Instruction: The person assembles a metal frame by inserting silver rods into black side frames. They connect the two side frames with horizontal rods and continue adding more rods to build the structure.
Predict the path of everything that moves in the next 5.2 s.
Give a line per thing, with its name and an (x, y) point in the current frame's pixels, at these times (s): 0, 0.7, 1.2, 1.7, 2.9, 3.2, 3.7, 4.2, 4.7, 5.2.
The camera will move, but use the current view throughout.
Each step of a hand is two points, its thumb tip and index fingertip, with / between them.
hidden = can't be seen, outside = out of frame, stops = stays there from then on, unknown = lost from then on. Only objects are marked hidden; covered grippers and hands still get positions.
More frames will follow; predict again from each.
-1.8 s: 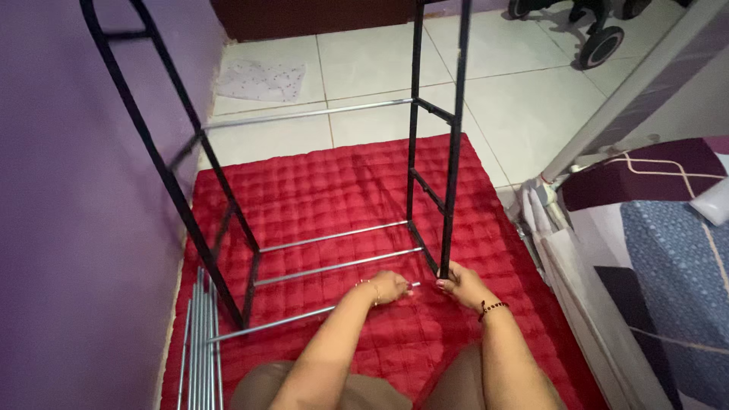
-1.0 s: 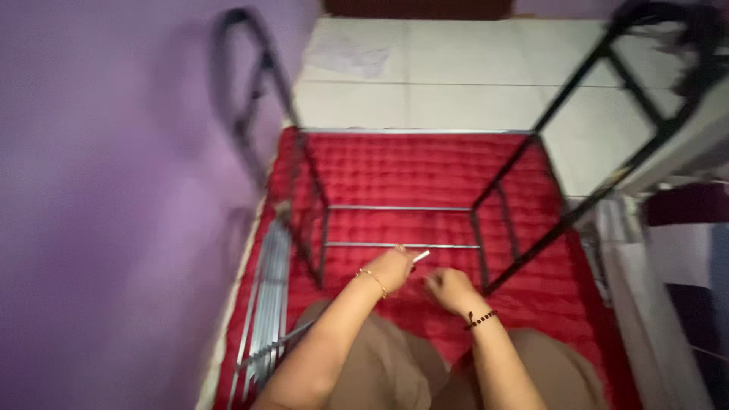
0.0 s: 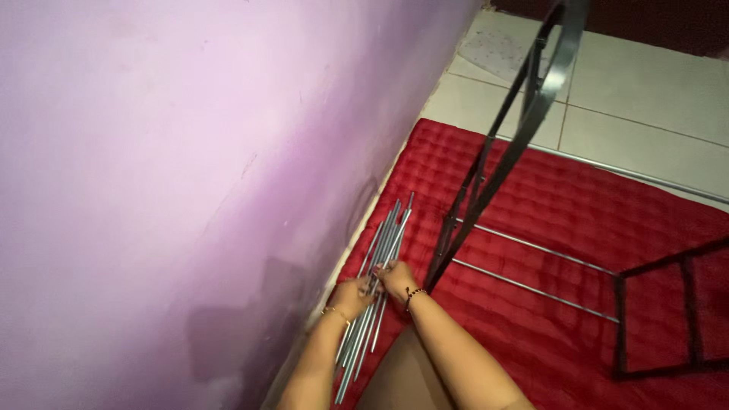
black side frame with yellowish sticker marks: (496, 159) (496, 159) (496, 159) (499, 138) (481, 136) (482, 134) (465, 149) (481, 167) stops
black arched side frame: (695, 307) (695, 307) (695, 307) (695, 307) (695, 307) (695, 307) (695, 307) (695, 307) (695, 307) outside
silver metal rod: (533, 289) (533, 289) (533, 289) (528, 287) (534, 284) (528, 283) (525, 283) (531, 285) (531, 285) (517, 287)
left hand: (373, 299)/(376, 284) (365, 290)/(368, 286) (376, 290)/(370, 281) (433, 295)/(428, 270) (422, 279)/(421, 270) (425, 277)/(424, 262) (421, 276)/(409, 269) (513, 303)/(497, 292) (586, 342)/(586, 326) (578, 333)/(578, 327)
right hand: (376, 269)/(376, 270) (392, 293)/(396, 282) (463, 288)/(461, 283) (438, 263)/(442, 254) (442, 252)/(444, 246) (450, 253)/(450, 246) (473, 269)/(472, 258) (549, 332)/(548, 320) (651, 388)/(654, 392) (594, 341)/(595, 343)

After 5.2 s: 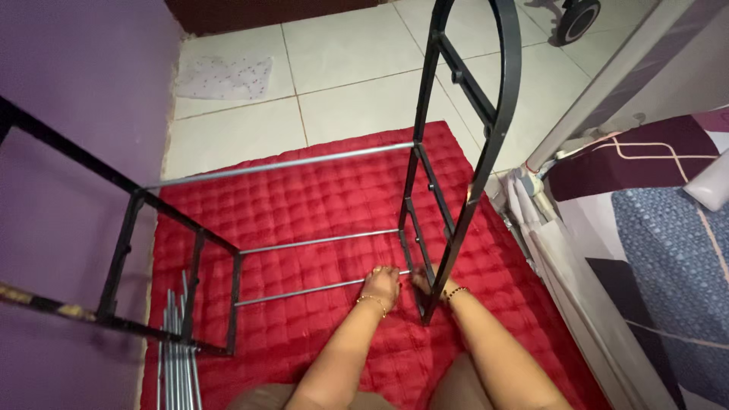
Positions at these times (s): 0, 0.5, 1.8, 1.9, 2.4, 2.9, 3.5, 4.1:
black arched side frame: (439, 188) (421, 161) (432, 147) (430, 148) (432, 153) (439, 153) (456, 154) (437, 149)
silver metal rod: (322, 288) (323, 282) (309, 277) (311, 278) (318, 287) (317, 278) (314, 296) (336, 268)
left hand: (395, 283)/(395, 276) (404, 271)/(401, 265) (403, 273)/(406, 266) (403, 272)/(405, 267) (411, 267)/(412, 270) (407, 268)/(404, 269) (400, 260)/(399, 266) (410, 302)/(411, 298)
right hand: (410, 279)/(413, 278) (413, 264)/(409, 269) (420, 266)/(417, 274) (419, 266)/(417, 275) (422, 264)/(418, 272) (424, 263)/(418, 269) (432, 253)/(422, 257) (419, 250)/(420, 247)

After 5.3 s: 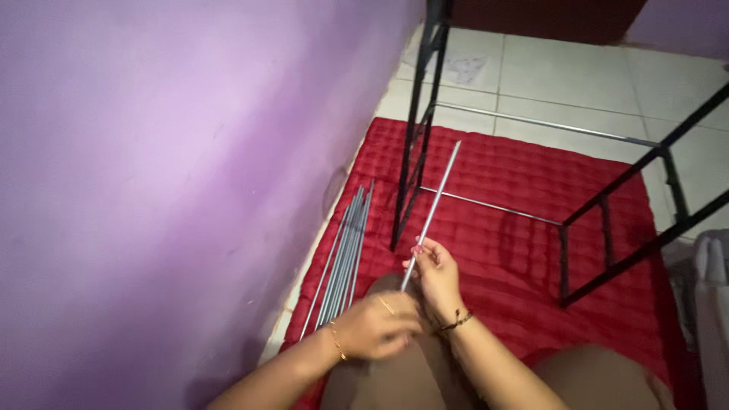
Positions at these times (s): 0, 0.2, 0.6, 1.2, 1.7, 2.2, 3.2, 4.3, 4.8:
black side frame with yellowish sticker marks: (419, 125) (419, 125) (419, 125) (419, 125) (419, 125) (419, 125) (402, 137) (392, 124) (405, 89)
black arched side frame: (655, 199) (655, 199) (655, 199) (655, 199) (655, 199) (655, 199) (655, 199) (655, 199) (633, 206)
silver metal rod: (431, 216) (393, 233) (356, 263) (367, 264) (363, 250) stops
silver metal rod: (490, 206) (490, 206) (490, 206) (490, 206) (490, 206) (490, 206) (497, 199) (500, 196) (507, 201)
left hand: (408, 340)/(417, 326) (369, 288)/(367, 259) (351, 262)/(353, 254) (361, 253)/(366, 251) (369, 237)/(362, 227) (420, 255)/(414, 258) (420, 185)/(414, 184) (421, 190)/(410, 181) (423, 190)/(416, 184)
right hand: (418, 251)/(416, 243) (378, 260)/(381, 249) (355, 253)/(359, 248) (366, 257)/(361, 255) (415, 245)/(410, 252) (437, 208)/(438, 203) (424, 188)/(425, 185) (425, 190)/(425, 189) (431, 192)/(430, 191)

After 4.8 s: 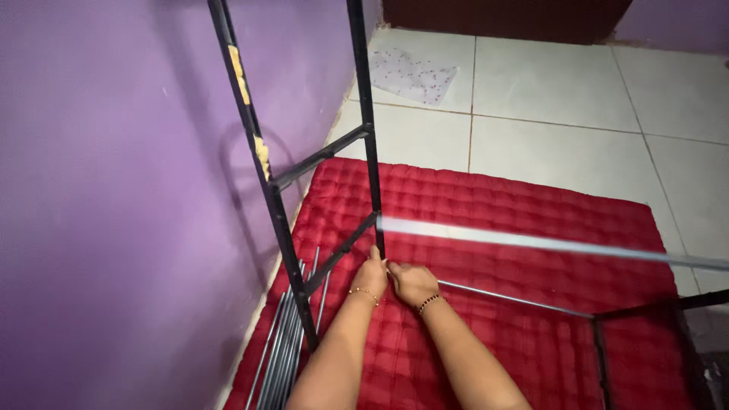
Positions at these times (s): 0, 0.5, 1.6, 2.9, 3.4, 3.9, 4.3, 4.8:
black side frame with yellowish sticker marks: (325, 171) (337, 164) (355, 244) (360, 273) (359, 268) (346, 256) (340, 239) (335, 250)
black arched side frame: (683, 353) outside (658, 295) (634, 295) stops
silver metal rod: (490, 294) (508, 336) (511, 397) (481, 396) (491, 394) (487, 384) (486, 374) (473, 386)
silver metal rod: (547, 244) (580, 187) (498, 272) (483, 245) stops
left hand: (384, 261)/(375, 252) (379, 283)/(373, 278) (377, 345)/(371, 340) (360, 340)/(354, 327) (364, 330)/(354, 328) (361, 323)/(353, 328) (341, 317)/(338, 323) (366, 322)/(370, 335)
right hand: (391, 273)/(391, 267) (390, 311)/(390, 308) (379, 371)/(384, 369) (370, 356)/(370, 347) (371, 358)/(370, 346) (372, 357)/(370, 347) (376, 350)/(379, 346) (380, 353)/(378, 346)

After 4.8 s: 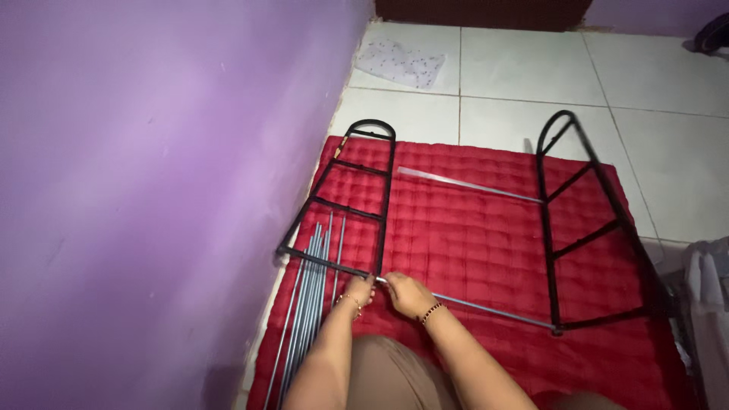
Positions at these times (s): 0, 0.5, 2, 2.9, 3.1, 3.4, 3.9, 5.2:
black arched side frame: (579, 211) (579, 211) (579, 211) (601, 196) (602, 198) (603, 206) (594, 199) (594, 201)
silver metal rod: (467, 304) (470, 303) (436, 304) (435, 282) (432, 282) (432, 281) (424, 290) (425, 277)
left hand: (375, 271)/(378, 283) (389, 281)/(392, 288) (518, 330)/(518, 317) (537, 308)/(535, 305) (538, 311)/(532, 311) (538, 314)/(536, 311) (533, 313)/(529, 319) (532, 315)/(525, 309)
right hand: (390, 285)/(388, 281) (392, 284)/(388, 281) (552, 330)/(569, 310) (585, 272)/(570, 275) (590, 278)/(571, 285) (594, 281)/(573, 293) (586, 283)/(570, 294) (588, 283)/(571, 296)

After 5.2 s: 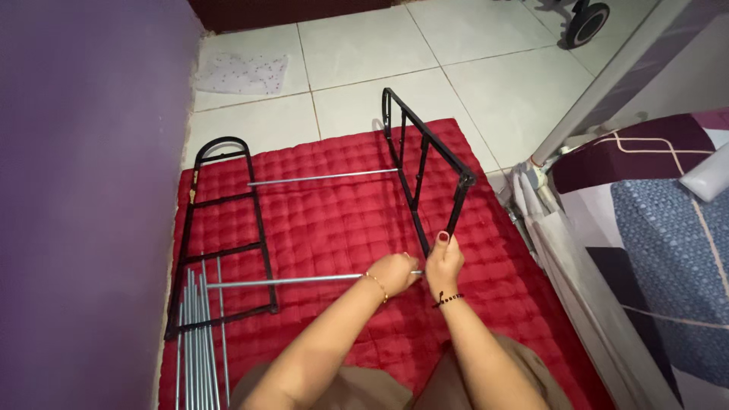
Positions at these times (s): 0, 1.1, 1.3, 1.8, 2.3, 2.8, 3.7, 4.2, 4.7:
black side frame with yellowish sticker marks: (223, 224) (223, 224) (223, 224) (223, 224) (223, 224) (230, 230) (253, 227) stops
silver metal rod: (316, 279) (298, 288) (288, 302) (275, 313) (210, 355) (187, 388) (201, 378) (198, 378) (188, 368)
left hand: (416, 276)/(410, 273) (379, 266)/(380, 262) (369, 271)/(373, 268) (297, 275)/(300, 267) (217, 348)/(201, 334) (189, 378)/(190, 366) (211, 365)/(217, 362) (212, 362)/(213, 360) (243, 306)/(235, 297)
right hand: (442, 235)/(437, 249) (429, 258)/(430, 257) (422, 262)/(439, 252) (283, 327)/(288, 307) (226, 336)/(224, 346) (243, 325)/(237, 309) (305, 304)/(299, 302) (299, 317)/(294, 311) (353, 257)/(352, 244)

